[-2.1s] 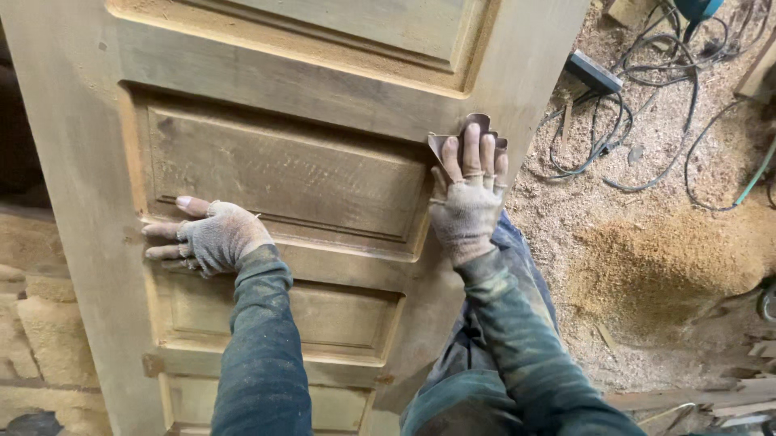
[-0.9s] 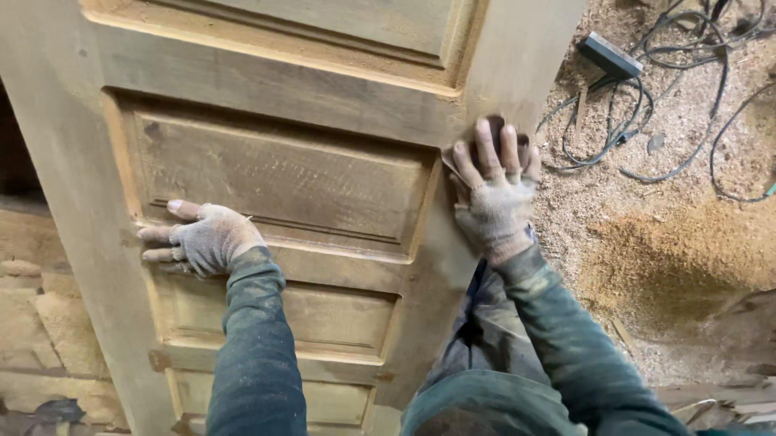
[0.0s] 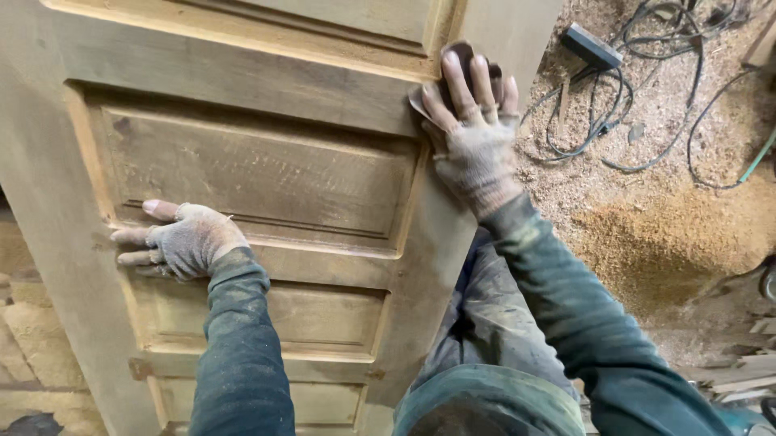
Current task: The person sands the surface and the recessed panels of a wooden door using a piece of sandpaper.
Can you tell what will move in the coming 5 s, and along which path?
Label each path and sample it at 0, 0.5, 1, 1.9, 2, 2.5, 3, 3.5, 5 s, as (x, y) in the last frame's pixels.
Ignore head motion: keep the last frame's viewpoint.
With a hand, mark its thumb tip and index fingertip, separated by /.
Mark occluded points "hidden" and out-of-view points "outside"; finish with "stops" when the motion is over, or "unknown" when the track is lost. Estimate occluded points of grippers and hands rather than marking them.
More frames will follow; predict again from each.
dark brown piece of sandpaper: (461, 82) (474, 136) (459, 92) (456, 122) (457, 78) (457, 134) (453, 102) (456, 80) (483, 153)
right hand: (431, 127)/(425, 95) (444, 158)/(443, 132) (420, 124)/(428, 92) (420, 135)/(427, 102) (419, 119)/(428, 83) (428, 156)/(428, 126) (418, 130)/(418, 102) (431, 126)/(426, 98) (449, 179)/(448, 144)

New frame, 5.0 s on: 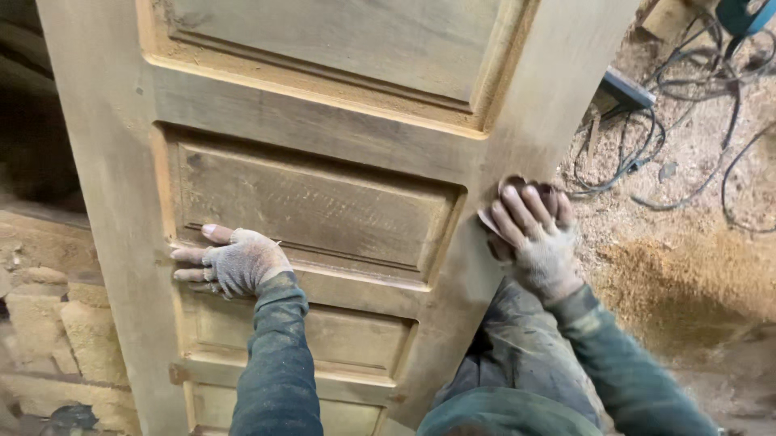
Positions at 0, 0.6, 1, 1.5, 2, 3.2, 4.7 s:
dark brown piece of sandpaper: (519, 203) (472, 141) (416, 158) (309, 160) (283, 169) (391, 279) (258, 239)
left hand: (207, 231)/(176, 254) (205, 230)/(178, 256) (203, 232)/(182, 257) (200, 234)/(160, 269) (207, 228)/(171, 267) (239, 317)/(219, 343) (227, 327)/(206, 354)
right hand: (484, 224)/(485, 193) (448, 180)/(445, 154) (409, 203)/(395, 185) (327, 196)/(292, 186) (310, 203)/(280, 201) (415, 302)/(382, 295) (302, 263)/(255, 264)

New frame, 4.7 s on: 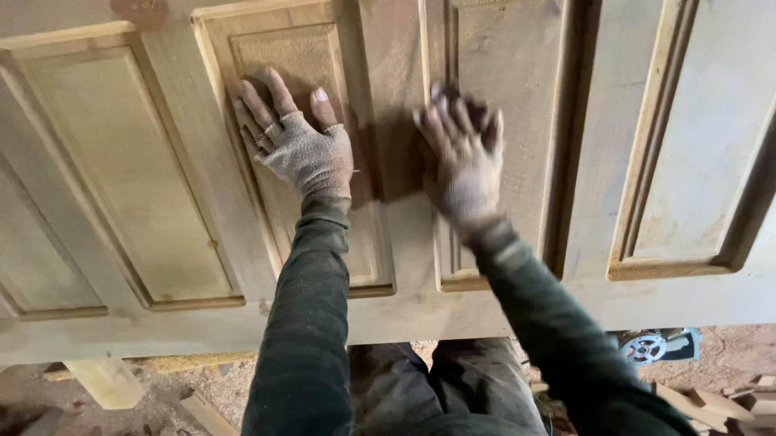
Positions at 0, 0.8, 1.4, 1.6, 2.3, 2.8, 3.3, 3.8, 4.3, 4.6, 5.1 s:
dark brown piece of sandpaper: (456, 113) (448, 71) (601, 142) outside outside outside (403, 50) (402, 97) (385, 87) outside (415, 24)
left hand: (311, 97)/(266, 80) (314, 97)/(267, 80) (414, 81)/(342, 70) (424, 77)/(347, 62) (420, 69)/(348, 52) (405, 77)/(345, 59) (383, 89)/(326, 70) (188, 77)/(124, 72) (177, 68)/(112, 59) stops
right hand: (432, 168)/(421, 116) (426, 128)/(424, 84) (581, 188)/(567, 155) (562, 57)/(550, 15) (468, 40)/(449, 22) (466, 46)/(438, 3) (400, 92)/(373, 70) (393, 132)/(366, 104) (372, 117)/(346, 79) (385, 45)/outside (393, 87)/(378, 15)

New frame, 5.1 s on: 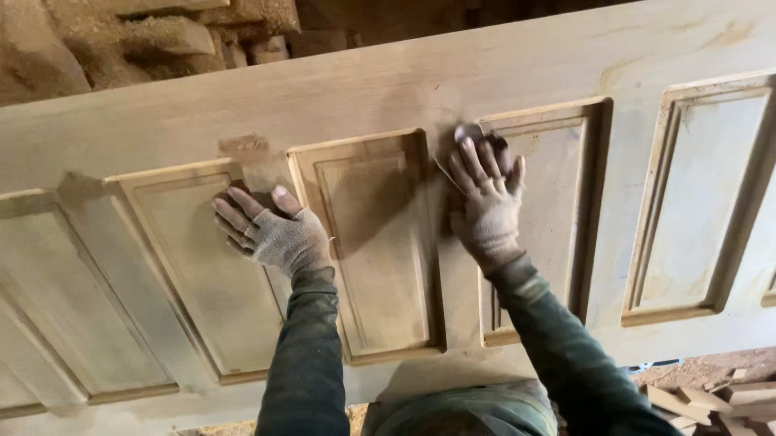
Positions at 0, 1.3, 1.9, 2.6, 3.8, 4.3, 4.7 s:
dark brown piece of sandpaper: (477, 148) (458, 168) (456, 279) (457, 246) (453, 385) (451, 374) (452, 372)
left hand: (276, 184)/(230, 185) (274, 183)/(230, 186) (276, 183)/(232, 185) (293, 201)/(244, 204) (339, 284)/(303, 284) stops
right hand: (453, 189)/(449, 145) (441, 205)/(430, 172) (445, 294)/(431, 275) (445, 275)/(431, 256) (432, 385)/(442, 375) (430, 368)/(443, 362) (430, 366)/(445, 361)

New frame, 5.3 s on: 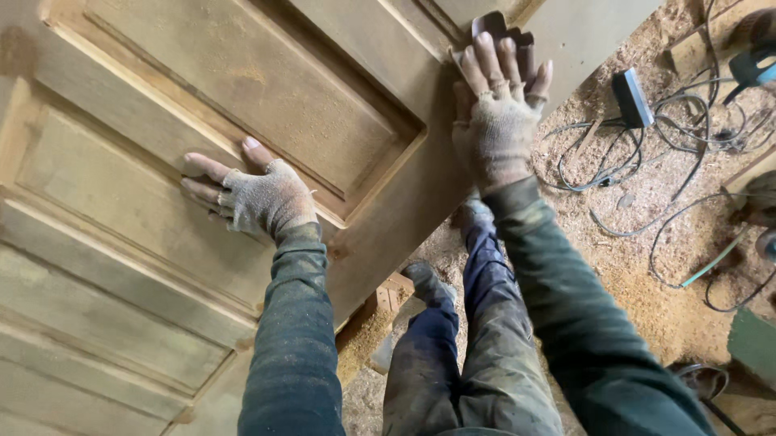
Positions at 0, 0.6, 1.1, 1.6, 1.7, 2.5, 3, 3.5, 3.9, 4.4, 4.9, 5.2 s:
dark brown piece of sandpaper: (497, 46) (440, 139) (407, 126) outside outside outside (52, 25) (156, 84) (117, 57) (91, 36) (138, 56) (297, 193)
left hand: (245, 145)/(186, 163) (248, 145)/(185, 163) (245, 149)/(175, 168) (212, 148)/(147, 164) (206, 148)/(146, 163) (122, 216)/(75, 238) (111, 212)/(65, 239) (91, 215)/(45, 235) (93, 214)/(47, 234) (107, 214)/(66, 233) (121, 212)/(72, 233) (136, 209)/(86, 234)
right hand: (456, 93)/(461, 56) (429, 179)/(410, 140) (398, 179)/(379, 145) outside outside outside (67, 77)/(40, 45) (192, 140)/(136, 110) (186, 122)/(93, 83) (133, 94)/(85, 65) (192, 124)/(125, 80) (331, 225)/(273, 202)

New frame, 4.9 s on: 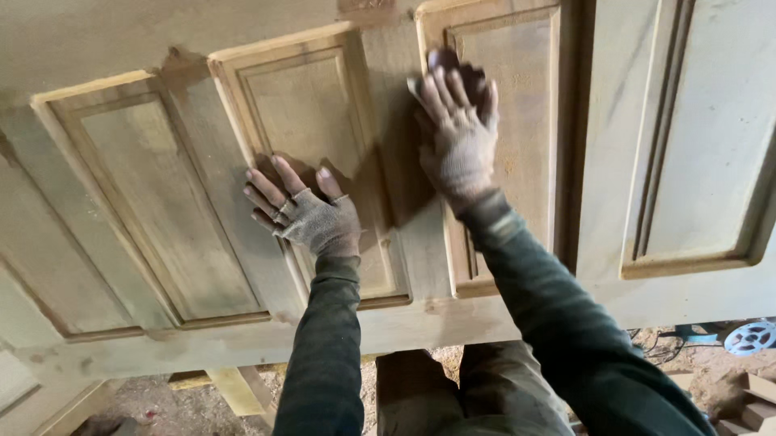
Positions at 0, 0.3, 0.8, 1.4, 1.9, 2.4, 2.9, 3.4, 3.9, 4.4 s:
dark brown piece of sandpaper: (450, 78) (461, 257) (484, 298) (483, 285) (640, 30) outside outside outside outside outside
left hand: (320, 168)/(272, 158) (320, 165)/(274, 161) (314, 161)/(271, 160) (313, 165)/(269, 162) (313, 172)/(267, 163) (395, 128)/(370, 107) (429, 81)/(424, 15) (430, 30)/(424, 18) (432, 16)/outside (141, 82)/(96, 81)
right hand: (429, 146)/(425, 85) (461, 293)/(444, 253) (479, 321)/(470, 294) (457, 313)/(456, 287) (601, 68)/(604, 20) outside outside outside outside outside

